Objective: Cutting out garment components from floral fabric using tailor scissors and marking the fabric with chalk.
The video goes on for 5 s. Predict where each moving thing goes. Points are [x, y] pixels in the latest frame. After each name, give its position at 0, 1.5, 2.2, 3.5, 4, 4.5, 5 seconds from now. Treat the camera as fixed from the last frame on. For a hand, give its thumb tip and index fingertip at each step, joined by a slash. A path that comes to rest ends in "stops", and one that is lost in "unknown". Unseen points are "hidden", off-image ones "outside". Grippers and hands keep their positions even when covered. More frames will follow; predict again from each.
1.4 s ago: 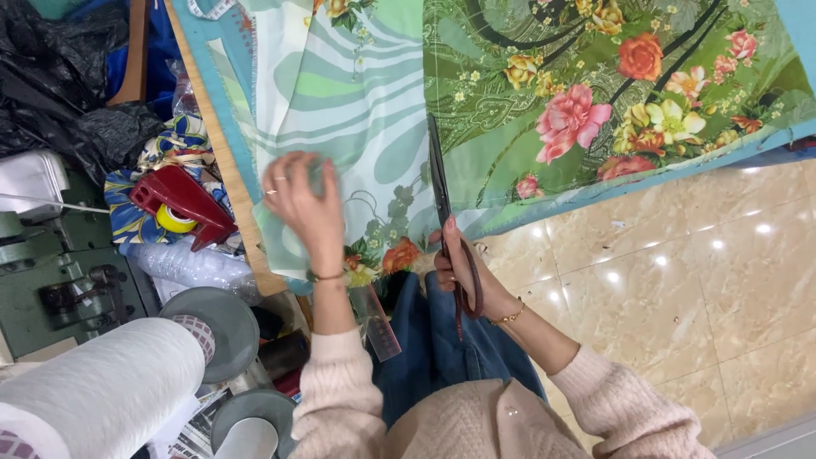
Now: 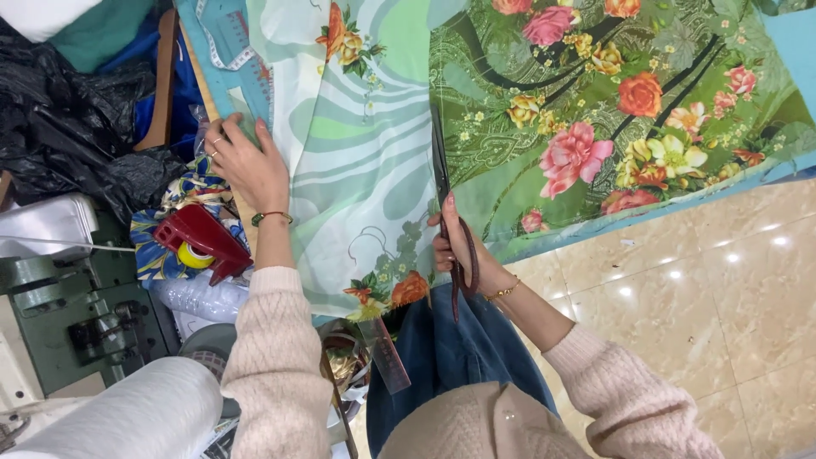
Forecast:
large dark tailor scissors: [449, 214] [441, 150] [438, 136] [618, 363] [735, 319] outside outside
left hand: [259, 124]/[240, 119] [259, 122]/[239, 117] [260, 123]/[240, 118] [458, 185]/[441, 174] [649, 250]/[642, 229] [738, 212]/[733, 195] [709, 111]/[684, 91]
right hand: [449, 195]/[429, 224] [445, 123]/[422, 160] [443, 106]/[417, 143] [621, 385]/[593, 367] [746, 340]/[703, 323] outside/[803, 255] outside

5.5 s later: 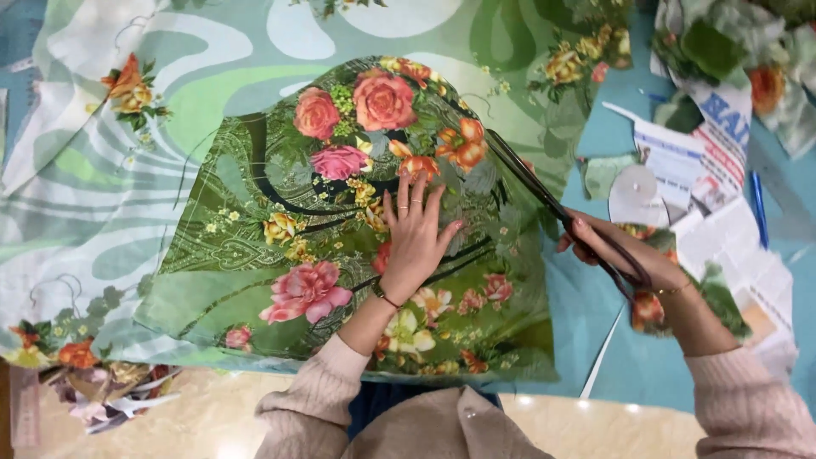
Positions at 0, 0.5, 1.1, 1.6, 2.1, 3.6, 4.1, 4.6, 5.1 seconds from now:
large dark tailor scissors: [569, 222] [568, 144] [519, 82] [508, 75] [500, 65] [488, 51] [480, 44] [465, 39] [462, 31]
left hand: [462, 222]/[442, 189] [459, 145]/[428, 111] [455, 112]/[414, 73] stops
right hand: [574, 225]/[554, 249] [578, 133]/[570, 184] [535, 79]/[528, 114] [521, 70]/[504, 84] [506, 63]/[489, 88] [497, 58]/[473, 67] [490, 51]/[468, 52] [477, 45]/[456, 46] [475, 40]/[449, 36]

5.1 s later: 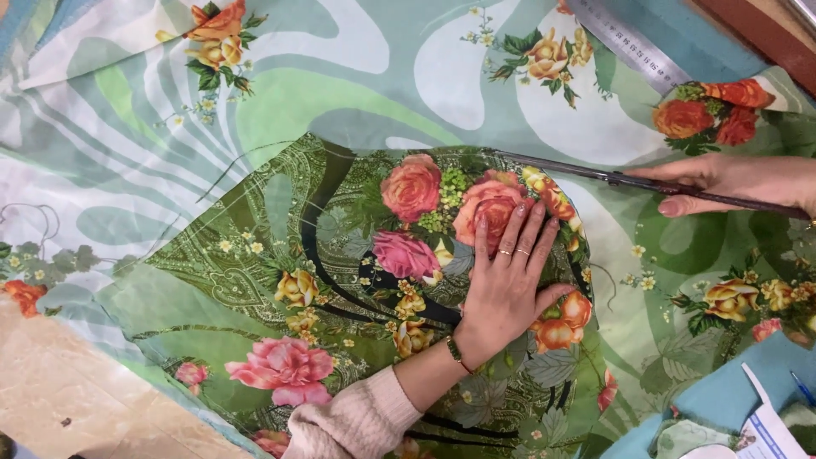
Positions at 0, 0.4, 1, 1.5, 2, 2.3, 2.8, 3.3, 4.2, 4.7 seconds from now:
large dark tailor scissors: [644, 185] [630, 173] [628, 168] [620, 160] [611, 156] [607, 155] [580, 153] [574, 156] [540, 163] [511, 174]
right hand: [655, 211]/[622, 173] [650, 197]/[614, 170] [647, 191]/[613, 167] [638, 187]/[604, 159] [634, 178]/[598, 164] [625, 179]/[594, 156] [591, 178]/[563, 155] [581, 183]/[559, 163] [547, 191]/[540, 153] [502, 196]/[507, 173]

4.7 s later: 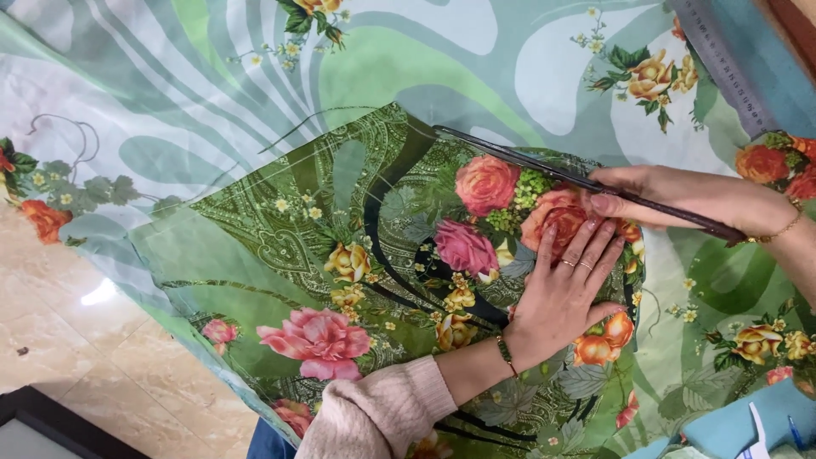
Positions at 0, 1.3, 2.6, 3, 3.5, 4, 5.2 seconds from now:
large dark tailor scissors: [589, 185] [525, 195] [777, 408] outside outside outside hidden
light green swirl-patterned floral fabric: [433, 61] [433, 61] [433, 61] [433, 61] [433, 61] [433, 61] [409, 52]
left hand: [627, 308]/[623, 239] [653, 371]/[632, 362] [663, 348]/[651, 329] [647, 326]/[645, 302] [593, 448]/[606, 439] outside [126, 236]/[65, 214]
right hand: [584, 206]/[576, 182] [530, 211]/[527, 213] [744, 446]/[696, 398] outside outside outside unknown

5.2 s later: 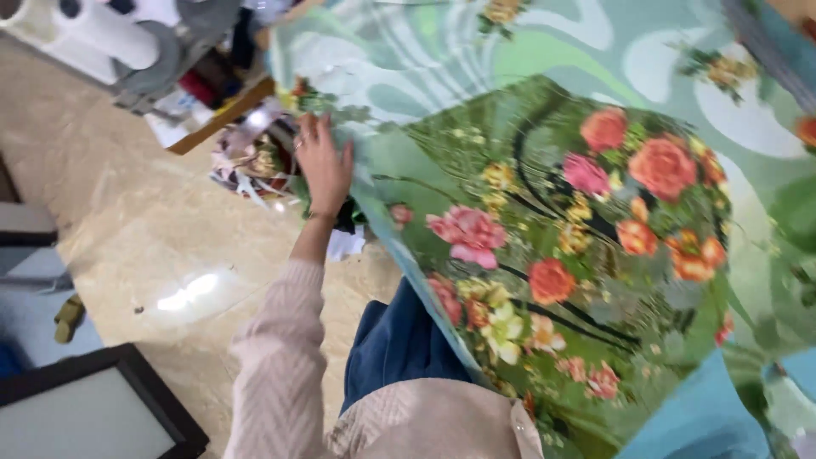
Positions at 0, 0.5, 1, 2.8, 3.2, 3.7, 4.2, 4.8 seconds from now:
light green swirl-patterned floral fabric: [548, 45] [550, 41] hidden [544, 44] [544, 44] [544, 44] [694, 93] [769, 101]
left hand: [351, 141]/[329, 118] [339, 67]/[336, 77] unknown

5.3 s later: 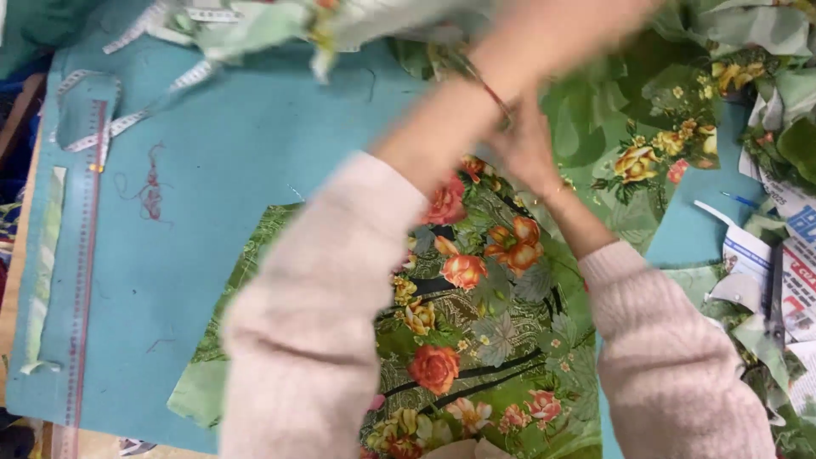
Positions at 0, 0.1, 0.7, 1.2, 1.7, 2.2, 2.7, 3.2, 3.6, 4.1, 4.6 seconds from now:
light green swirl-patterned floral fabric: [561, 77] [532, 64] [502, 73] [533, 82] outside outside stops
right hand: [464, 130]/[521, 62] [462, 119]/[513, 48] [549, 94]/[572, 31] [623, 181]/[618, 179] [703, 44]/[711, 15] [783, 392]/outside outside outside outside outside outside

